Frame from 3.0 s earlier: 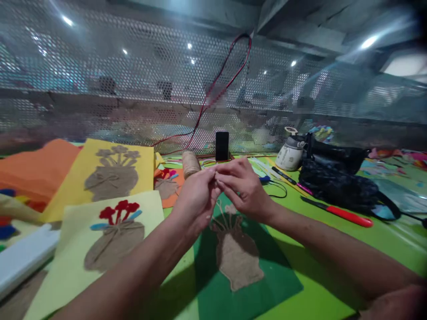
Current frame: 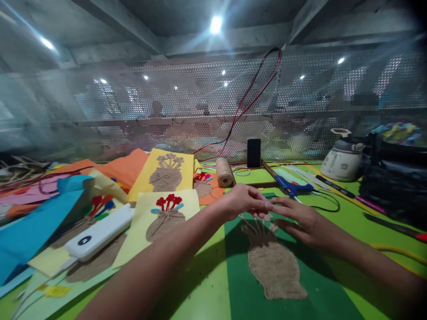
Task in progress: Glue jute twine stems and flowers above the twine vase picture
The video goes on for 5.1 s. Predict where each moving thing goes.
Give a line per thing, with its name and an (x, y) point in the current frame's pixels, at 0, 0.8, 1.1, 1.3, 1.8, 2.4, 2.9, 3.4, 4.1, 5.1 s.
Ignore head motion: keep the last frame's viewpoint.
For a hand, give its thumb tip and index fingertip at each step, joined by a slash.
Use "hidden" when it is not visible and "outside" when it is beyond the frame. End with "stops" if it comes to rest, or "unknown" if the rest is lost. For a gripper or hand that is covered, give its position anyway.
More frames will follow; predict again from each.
left hand: (281, 209)/(271, 209) (274, 198)/(269, 202) (279, 198)/(271, 200) (282, 198)/(271, 200) (279, 191)/(274, 193) (277, 193)/(279, 194) (267, 195)/(273, 197) (267, 194)/(271, 198) (280, 200)/(280, 201) (258, 203)/(261, 209)
right hand: (280, 224)/(264, 212) (288, 215)/(266, 203) (289, 218)/(269, 202) (289, 221)/(271, 203) (290, 213)/(282, 187) (298, 224)/(274, 191) (290, 231)/(269, 193) (289, 235)/(270, 195) (316, 238)/(287, 214) (294, 226)/(273, 200)

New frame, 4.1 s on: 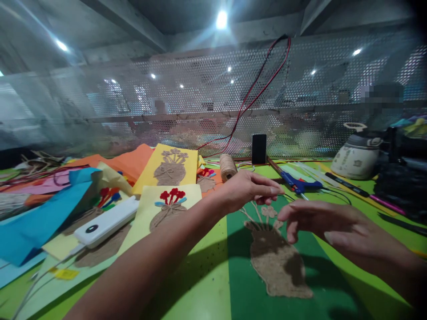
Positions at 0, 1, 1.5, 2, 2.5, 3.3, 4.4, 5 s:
left hand: (285, 194)/(284, 195) (261, 198)/(264, 204) (284, 196)/(287, 198) (284, 193)/(290, 195) (280, 193)/(282, 190) (287, 191)/(295, 193) (289, 205)/(293, 211) (288, 204)/(292, 209)
right hand: (323, 234)/(291, 207) (299, 221)/(277, 194) (309, 216)/(281, 191) (319, 212)/(283, 189) (310, 216)/(280, 187) (332, 221)/(283, 188) (303, 211)/(307, 212) (295, 203)/(287, 208)

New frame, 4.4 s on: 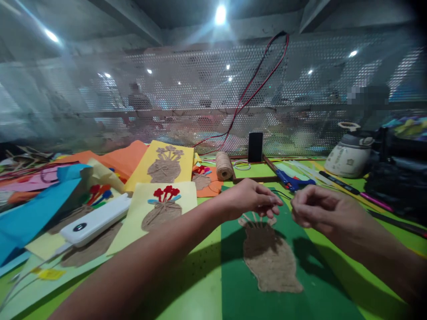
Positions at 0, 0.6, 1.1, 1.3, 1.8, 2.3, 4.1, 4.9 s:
left hand: (281, 203)/(285, 208) (279, 202)/(284, 207) (281, 200)/(279, 206) (284, 203)/(274, 206) (289, 204)/(281, 210) (286, 204)/(279, 213) (274, 195)/(267, 202) outside
right hand: (294, 208)/(297, 210) (286, 201)/(278, 206) (285, 205)/(272, 202) (283, 204)/(274, 203) (277, 199)/(276, 202) (280, 203)/(274, 202) (291, 185)/(276, 187) (280, 215)/(277, 208)

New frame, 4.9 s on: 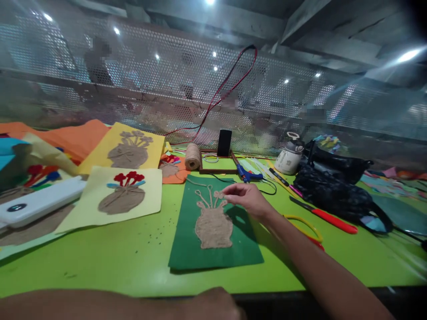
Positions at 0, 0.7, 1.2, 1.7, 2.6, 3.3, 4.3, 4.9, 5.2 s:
right hand: (223, 198)/(224, 193) (226, 197)/(226, 190) (237, 182)/(233, 188) (230, 184)/(215, 188) (234, 192)/(233, 195) (223, 183)/(222, 185) (236, 187)/(235, 189) (224, 182)/(224, 186) (226, 181)/(224, 184)

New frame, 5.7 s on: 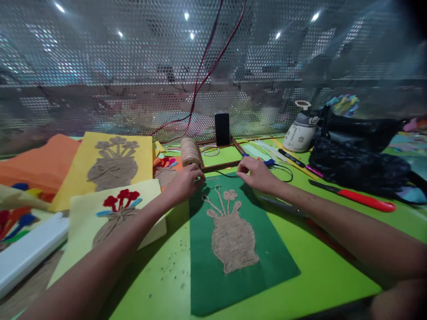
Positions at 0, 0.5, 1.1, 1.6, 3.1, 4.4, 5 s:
right hand: (240, 173)/(241, 176) (253, 179)/(255, 179) (254, 181)/(258, 182) (257, 183)/(260, 183) (254, 189)/(268, 200) (253, 181)/(252, 183) (251, 186)/(249, 189)

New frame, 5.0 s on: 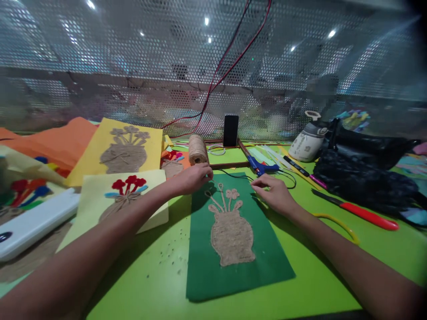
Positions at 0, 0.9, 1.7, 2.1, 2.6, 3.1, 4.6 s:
left hand: (211, 178)/(211, 181) (218, 177)/(220, 179) (214, 178)/(214, 180) (210, 181)/(211, 183) (210, 182)/(211, 184) (208, 182)/(208, 184) (211, 184)/(212, 186)
right hand: (254, 187)/(251, 189) (250, 169)/(242, 157) (224, 183)/(225, 186) (225, 180)/(222, 183) (226, 184)/(224, 185) (229, 182)/(230, 182) (227, 174)/(225, 175)

